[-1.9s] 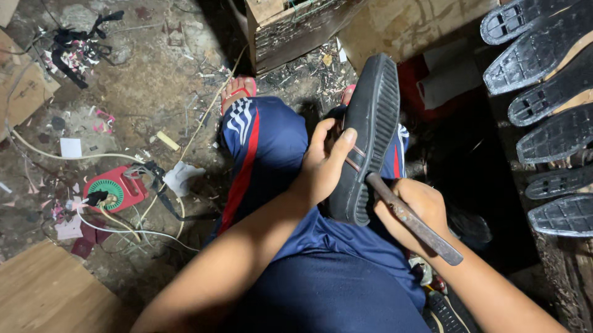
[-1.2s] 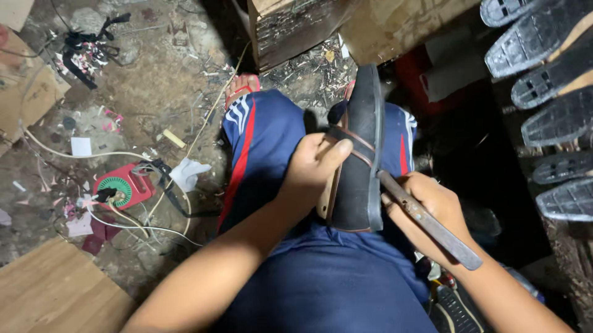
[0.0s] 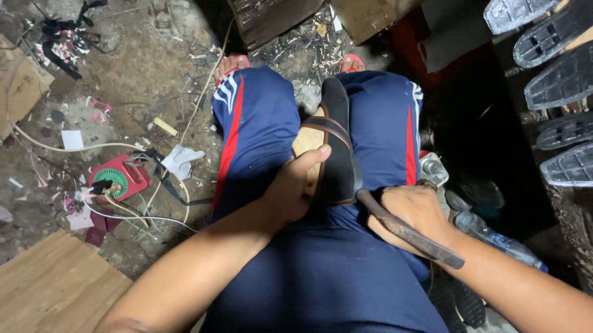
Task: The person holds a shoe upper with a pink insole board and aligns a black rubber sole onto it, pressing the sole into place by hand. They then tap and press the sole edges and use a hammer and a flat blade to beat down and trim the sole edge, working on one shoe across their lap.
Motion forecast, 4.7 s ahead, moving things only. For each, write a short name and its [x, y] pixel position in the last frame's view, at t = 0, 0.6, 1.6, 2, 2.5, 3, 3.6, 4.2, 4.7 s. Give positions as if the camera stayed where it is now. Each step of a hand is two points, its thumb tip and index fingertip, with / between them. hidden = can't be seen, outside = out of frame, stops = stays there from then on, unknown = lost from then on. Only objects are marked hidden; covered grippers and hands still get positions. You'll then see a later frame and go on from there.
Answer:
black shoe with brown strap and ribbed sole: [332, 143] [330, 144] [306, 184] [341, 226] [361, 246] [329, 182] [295, 181] [295, 170] [296, 164]
metal cobbler's hammer: [408, 232] [415, 216] [400, 244] [497, 269] [483, 278] [444, 206] [375, 142] [344, 126] [345, 93]
left hand: [324, 150]/[343, 156] [327, 160]/[334, 146] [318, 266]/[296, 181] [351, 270]/[360, 180] [365, 277]/[383, 209] [332, 217]/[358, 138] [277, 157]/[269, 121] [285, 149]/[277, 116] [283, 152]/[274, 92]
right hand: [371, 214]/[393, 215] [377, 209]/[397, 211] [347, 229]/[385, 223] [402, 241]/[433, 247] [391, 261]/[435, 267] [394, 193]/[411, 191] [336, 164]/[338, 156] [283, 147]/[295, 129] [294, 132]/[303, 122]

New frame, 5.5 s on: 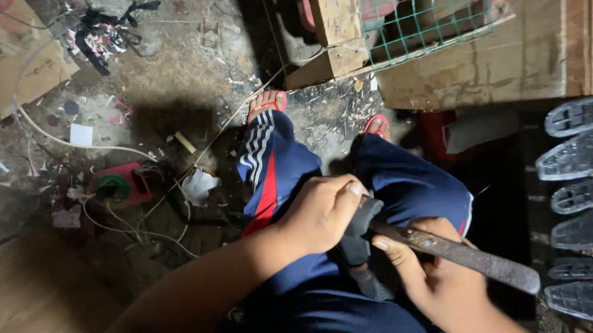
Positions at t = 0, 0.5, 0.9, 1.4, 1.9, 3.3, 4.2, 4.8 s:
black shoe with brown strap and ribbed sole: [358, 246] [363, 258] [374, 253] [346, 294] [341, 301] [379, 251] [363, 250] [356, 249]
metal cobbler's hammer: [452, 252] [444, 286] [443, 190] [459, 267] [473, 291] [448, 259] [443, 277] [427, 294]
left hand: [355, 184]/[361, 197] [360, 192]/[363, 202] [355, 186]/[352, 199] [329, 233]/[335, 250] [365, 312]/[367, 264] [389, 175]/[407, 196] [385, 172]/[401, 190] [377, 169]/[386, 193]
right hand: [377, 242]/[398, 239] [382, 256]/[406, 258] [384, 218]/[392, 211] [412, 272]/[415, 262] [447, 287]/[439, 271] [398, 277]/[412, 275] [387, 256]/[409, 262] [374, 294]/[389, 299]

